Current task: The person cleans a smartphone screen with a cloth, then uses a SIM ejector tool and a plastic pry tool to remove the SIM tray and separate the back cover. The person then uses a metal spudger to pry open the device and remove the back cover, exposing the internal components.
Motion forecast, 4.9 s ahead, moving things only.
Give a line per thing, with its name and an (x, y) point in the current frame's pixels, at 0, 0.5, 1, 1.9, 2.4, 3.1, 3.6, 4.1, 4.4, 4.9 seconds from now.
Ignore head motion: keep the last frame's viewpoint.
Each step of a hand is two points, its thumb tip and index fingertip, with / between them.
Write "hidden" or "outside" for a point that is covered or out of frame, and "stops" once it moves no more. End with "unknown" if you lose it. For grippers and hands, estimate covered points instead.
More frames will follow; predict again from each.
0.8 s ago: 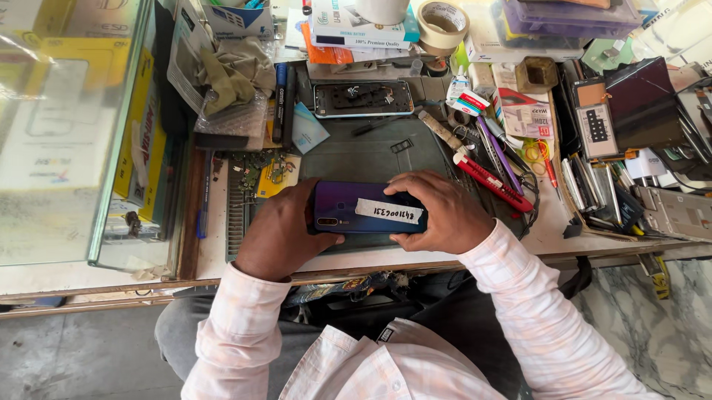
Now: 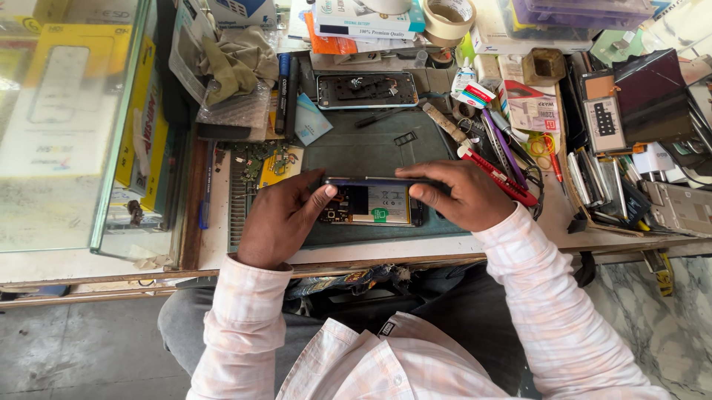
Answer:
phone back cover, purple outside and black inside: (376, 180) (379, 157) (373, 173) (375, 150) (369, 145) (374, 137) (381, 136) stops
small flat black piece: hidden (448, 204) (448, 204) (448, 204) (448, 204) (448, 204) (448, 204) (451, 210) (465, 191) (485, 163)
left hand: (335, 190)/(320, 172) (324, 189)/(318, 167) (330, 184)/(317, 165) (327, 145)/(317, 151) (323, 140)/(314, 145) (328, 155)/(314, 158) (320, 207)/(317, 198) (324, 214)/(317, 202) (329, 209)/(321, 201) (330, 212)/(320, 204)
right hand: (409, 195)/(401, 174) (410, 154)/(409, 138) (424, 186)/(410, 168) (411, 122)/(421, 117) (391, 144)/(401, 134) (403, 133)/(406, 121) (443, 228)/(444, 177) (451, 196)/(447, 183) (480, 133)/(480, 125) (477, 125)/(478, 116)

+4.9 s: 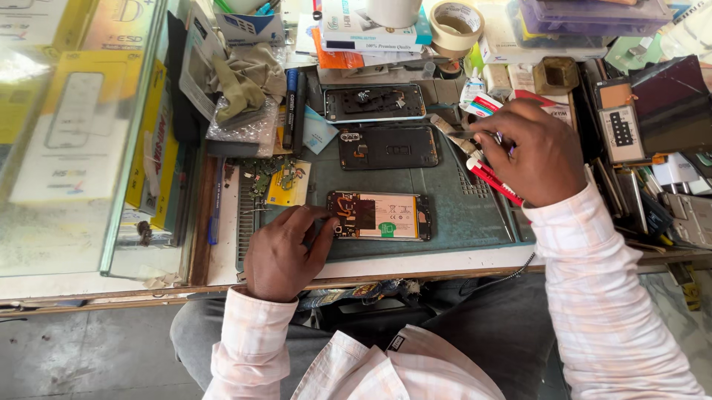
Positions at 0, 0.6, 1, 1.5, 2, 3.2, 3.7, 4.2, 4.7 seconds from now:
smartphone body with exposed battery: (379, 216) (379, 216) (379, 216) (379, 216) (379, 216) (373, 215) (378, 210) (389, 194) (386, 201)
small flat black piece: (490, 172) (512, 142) (506, 165) stops
left hand: (332, 223)/(323, 215) (337, 221)/(327, 216) (338, 220)/(329, 212) (338, 221)/(329, 214) (334, 220)/(324, 214) (341, 240)/(332, 180) (339, 229)/(321, 169) (330, 228)/(323, 172) (340, 231)/(321, 177)
right hand: (480, 134)/(481, 126) (532, 147)/(545, 135) (545, 169)/(548, 158) (546, 186)/(547, 174) (525, 150)/(534, 150) (495, 225)/(504, 221) (413, 233)/(409, 199) (423, 208)/(426, 190) (418, 219)/(424, 201)

